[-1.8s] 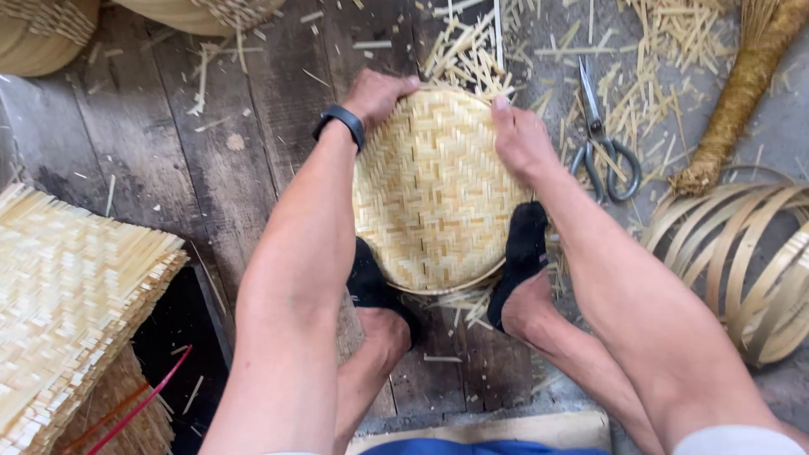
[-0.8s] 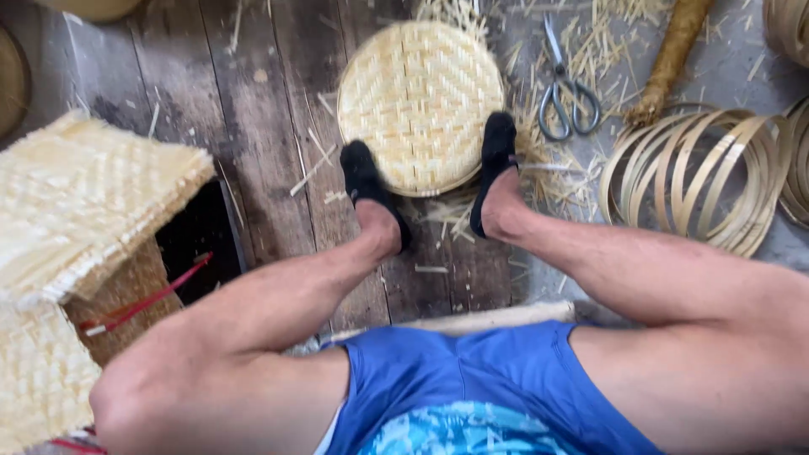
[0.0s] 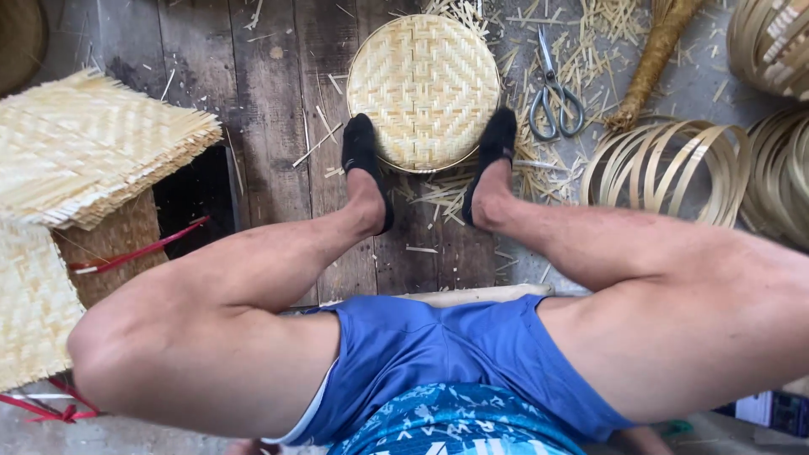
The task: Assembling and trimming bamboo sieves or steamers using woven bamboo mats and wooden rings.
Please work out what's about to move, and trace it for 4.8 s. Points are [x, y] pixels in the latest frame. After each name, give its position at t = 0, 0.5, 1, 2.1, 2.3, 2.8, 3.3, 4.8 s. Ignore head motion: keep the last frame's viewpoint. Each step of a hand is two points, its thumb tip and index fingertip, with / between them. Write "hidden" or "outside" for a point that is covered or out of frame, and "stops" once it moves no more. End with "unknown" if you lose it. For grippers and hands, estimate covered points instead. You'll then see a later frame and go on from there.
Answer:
round woven bamboo tray: [423, 92] [423, 92] [409, 49] [424, 85] [423, 89] [425, 63] [438, 58] [429, 72]
round wooden mould: hidden hidden hidden [418, 137] [416, 139] [412, 122] [419, 120] [408, 124]
large metal scissors: [551, 86] [551, 86] [551, 86] [537, 133] [545, 156] [504, 121] [496, 105] [488, 99]
left hand: [315, 159]/[305, 160] [291, 107]/[280, 131] [298, 82]/[329, 101] [444, 83]/[366, 101] [442, 90]/[362, 101] [463, 134]/[421, 75] [461, 146]/[434, 78] [458, 139]/[419, 102]

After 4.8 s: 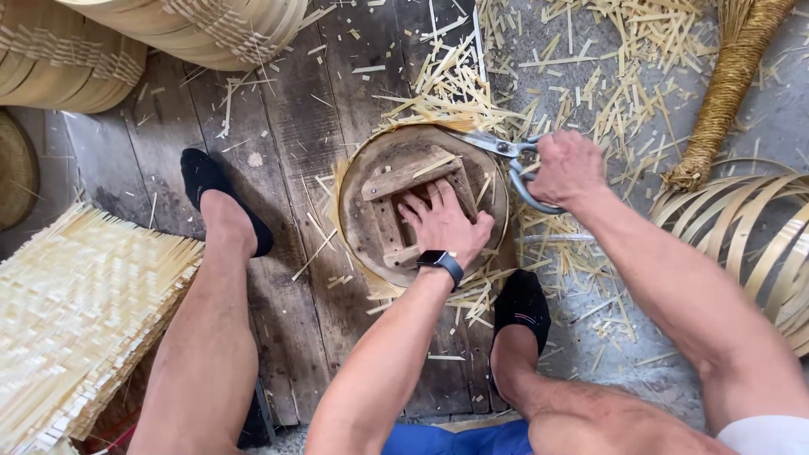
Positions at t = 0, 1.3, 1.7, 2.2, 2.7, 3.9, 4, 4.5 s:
large metal scissors: [514, 153] [543, 151] [525, 153] [514, 154] [497, 144] [520, 153] [539, 156] [537, 155]
left hand: [480, 217]/[432, 179] [456, 269]/[454, 207] [446, 256]/[441, 213] [476, 209]/[415, 161] [470, 228]/[426, 162] [473, 208]/[409, 175] [476, 219]/[418, 173] [471, 241]/[435, 178]
right hand: [530, 170]/[554, 155] [540, 165]/[575, 151] [546, 166]/[554, 161] [520, 172]/[550, 146] [506, 160]/[546, 141] [544, 157]/[564, 154] [556, 160]/[577, 161] [552, 158]/[577, 161]

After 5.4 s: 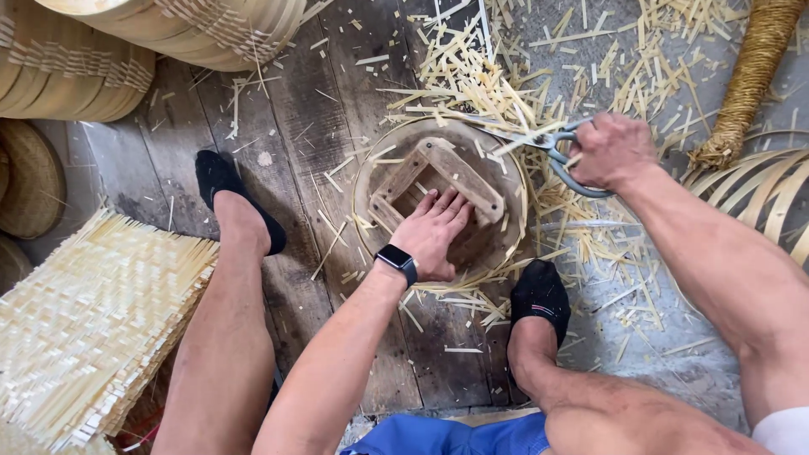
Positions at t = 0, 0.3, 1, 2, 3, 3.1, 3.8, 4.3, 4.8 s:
round woven bamboo tray: [440, 202] [442, 204] [449, 200] [444, 200] [442, 209] [440, 210] [442, 203] [448, 172] [430, 176]
round wooden mould: [440, 202] [443, 203] [459, 187] [458, 185] [444, 203] [440, 206] [431, 209] [443, 180] [428, 197]
large metal scissors: [551, 143] [553, 138] [617, 117] stops
left hand: [454, 269]/[464, 198] [451, 277]/[471, 207] [454, 121]/[449, 125] [481, 117]/[468, 116] [366, 169]/[365, 168] [364, 177]/[363, 174] [373, 247]/[372, 247] [425, 257]/[414, 260] [383, 220]/[372, 228]
right hand: [575, 150]/[591, 149] [553, 151]/[587, 136] [607, 159]/[640, 127] [535, 158]/[535, 165] [524, 227]/[527, 223] [520, 229]/[525, 226] [520, 231]/[524, 226] [523, 211]/[532, 211] [446, 204]/[456, 163]

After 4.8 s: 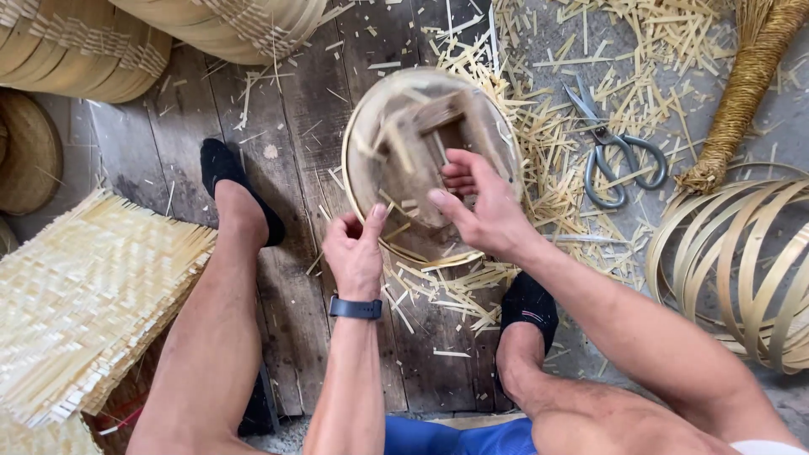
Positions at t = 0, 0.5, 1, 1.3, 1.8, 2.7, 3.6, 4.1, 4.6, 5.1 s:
round woven bamboo tray: [430, 171] [426, 122] [402, 147] [442, 165] [432, 126] outside outside outside hidden hidden
round wooden mould: [434, 162] [537, 209] [481, 207] [453, 192] stops
square woven bamboo mat: [91, 297] [91, 297] [91, 297] [91, 297] [91, 297] [91, 297] [91, 297] [98, 297] [100, 290] [69, 267]
left hand: [382, 208]/[371, 217] [370, 166]/[361, 140] [291, 92]/[313, 110] [383, 119]/[368, 114] [433, 235]/[453, 205] outside [212, 140]/[180, 88] [145, 298]/[140, 284] [155, 266]/[106, 249] [88, 262]/[93, 273]
right hand: [444, 193]/[456, 155] [589, 153]/[524, 146] [556, 204]/[509, 200] [536, 246]/[521, 257] [511, 258]/[513, 256] [512, 261]/[516, 257] [513, 259]/[517, 253] [507, 262]/[511, 260] [511, 267]/[514, 266] [512, 268]/[515, 267]

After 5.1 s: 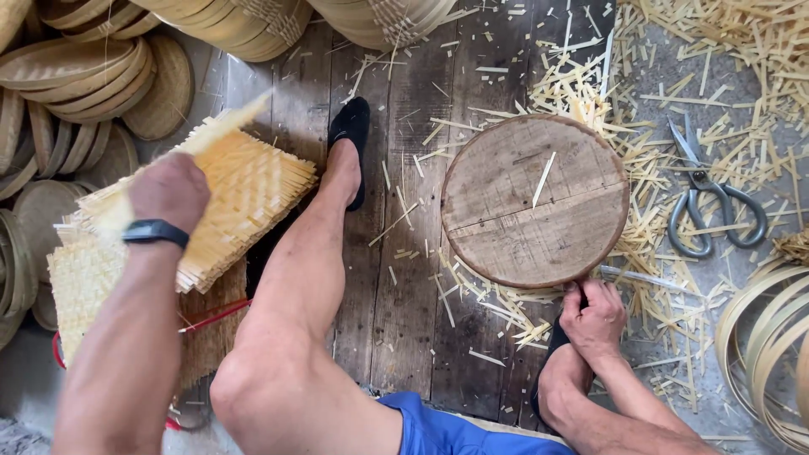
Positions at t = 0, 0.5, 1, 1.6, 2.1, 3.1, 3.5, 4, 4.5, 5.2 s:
square woven bamboo mat: [177, 164] [534, 198] [521, 187] [594, 209] [529, 188] stops
bamboo hoop: hidden hidden hidden hidden hidden outside outside [602, 159] [551, 198] [524, 181]
left hand: [197, 163]/[195, 176] [484, 288]/[496, 266] [442, 192]/[428, 192] [542, 272]/[543, 260] [451, 195]/[440, 189] [466, 166]/[419, 131] [509, 183]/[483, 154] [444, 156]/[475, 157] [424, 162]/[437, 178] [430, 174]/[424, 154]
right hand: [574, 285]/[576, 285] [682, 219]/[630, 214] [607, 224]/[619, 210] [519, 243]/[526, 197] [540, 242]/[553, 197] outside outside [804, 225]/[734, 201] [698, 131]/[679, 173] [639, 195]/[649, 162]

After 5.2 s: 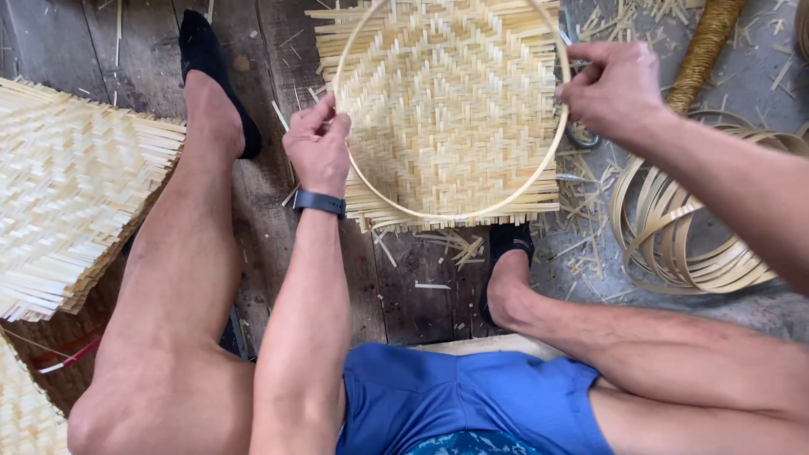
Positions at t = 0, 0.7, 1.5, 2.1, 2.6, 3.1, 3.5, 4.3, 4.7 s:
square woven bamboo mat: [442, 107] [442, 107] [442, 107] [442, 107] [463, 94] [461, 116] [464, 122] [456, 120] [463, 108]
bamboo hoop: [451, 99] [455, 107] [454, 109] [459, 94] [462, 96] [461, 112] [464, 121] [455, 125] [463, 111]
left hand: [343, 111]/[330, 86] [361, 124]/[353, 113] [363, 132]/[355, 123] [397, 41]/[382, 23] [442, 0]/outside [431, 6]/[420, 39] [389, 22]/[380, 62] [332, 111]/[341, 135] [327, 101]/[352, 100]
right hand: [564, 93]/[568, 56] [550, 92]/[555, 84] [546, 94]/[553, 86] [462, 155]/[485, 95] [437, 114]/[446, 70] [490, 1]/[487, 18] [539, 27]/[528, 69] [603, 127]/[604, 130] [595, 70]/[541, 80]

